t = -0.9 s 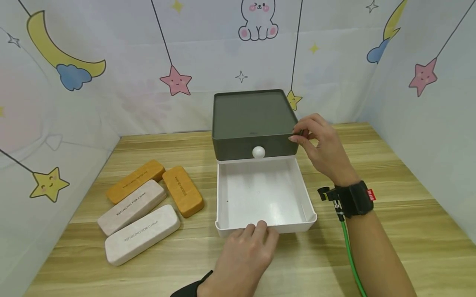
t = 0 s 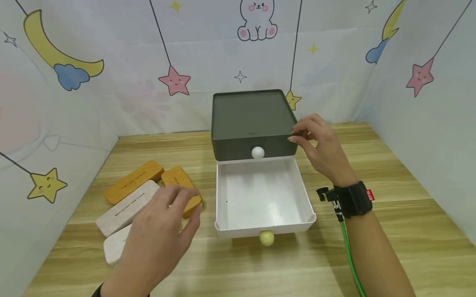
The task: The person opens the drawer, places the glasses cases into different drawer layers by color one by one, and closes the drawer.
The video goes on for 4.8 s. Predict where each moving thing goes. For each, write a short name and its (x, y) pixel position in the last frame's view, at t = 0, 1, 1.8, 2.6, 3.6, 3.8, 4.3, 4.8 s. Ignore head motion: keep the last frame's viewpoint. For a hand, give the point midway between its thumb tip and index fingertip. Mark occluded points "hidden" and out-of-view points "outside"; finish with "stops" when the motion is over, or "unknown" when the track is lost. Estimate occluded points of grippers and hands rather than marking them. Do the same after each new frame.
white glasses case: (119, 245) (119, 245) (146, 232) (151, 232) (173, 211) (180, 207) (206, 197) (240, 194)
left hand: (196, 203) (160, 214) (156, 226) (160, 225) (189, 206) (196, 202) (218, 196) (248, 193)

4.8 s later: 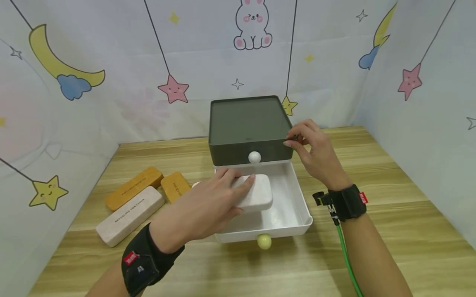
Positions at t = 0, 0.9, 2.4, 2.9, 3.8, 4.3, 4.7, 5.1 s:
white glasses case: (233, 195) (255, 185) (258, 186) (257, 183) (254, 175) stops
left hand: (245, 196) (265, 188) (262, 187) (261, 200) (253, 194) (256, 197) (256, 195) (242, 187)

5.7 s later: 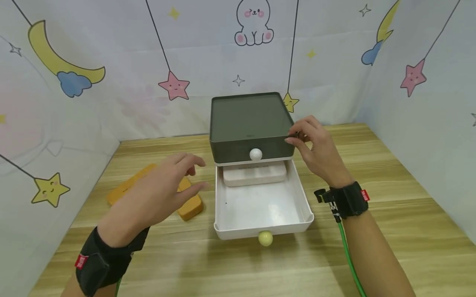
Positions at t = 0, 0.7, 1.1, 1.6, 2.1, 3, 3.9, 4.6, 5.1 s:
pale beige glasses case: (133, 212) (133, 212) (133, 212) (134, 212) (134, 212) (135, 214) (138, 208) (151, 209) (201, 191)
left hand: (201, 178) (149, 178) (139, 191) (141, 202) (138, 205) (142, 211) (146, 204) (165, 206) (209, 193)

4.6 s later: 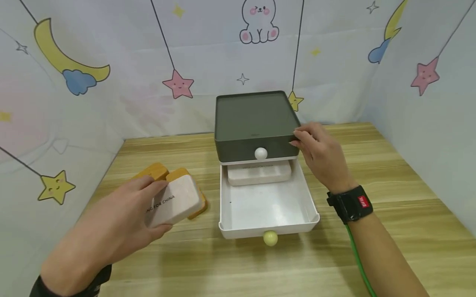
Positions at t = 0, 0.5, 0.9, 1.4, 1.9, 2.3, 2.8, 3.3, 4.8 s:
pale beige glasses case: (157, 208) (207, 191) (233, 186) (256, 185) (266, 192) (270, 197) (269, 201) (268, 202) (273, 194)
left hand: (169, 205) (213, 193) (237, 190) (252, 194) (260, 198) (267, 200) (267, 203) (268, 204) (280, 248)

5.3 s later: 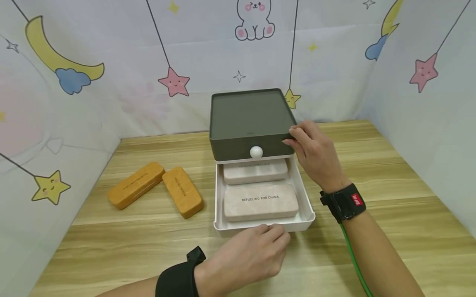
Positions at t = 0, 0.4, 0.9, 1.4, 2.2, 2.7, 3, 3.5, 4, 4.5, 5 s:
white drawer with yellow knob: (262, 197) (262, 195) (260, 193) (260, 187) (258, 178) (256, 175) (256, 172) (255, 170) stops
left hand: (273, 243) (272, 238) (268, 232) (267, 220) (261, 197) (258, 186) (258, 183) (256, 178) (254, 177) (253, 175) (257, 187)

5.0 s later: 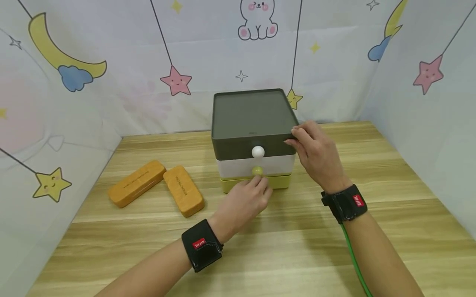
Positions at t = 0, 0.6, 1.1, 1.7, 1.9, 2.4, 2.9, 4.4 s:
yellow drawer with gray knob: (256, 184) (256, 184) (256, 186) (257, 194) (257, 195) (259, 198) (260, 203) (262, 209)
left hand: (258, 187) (254, 188) (257, 192) (260, 206) (260, 209) (261, 214) (263, 225) (266, 238)

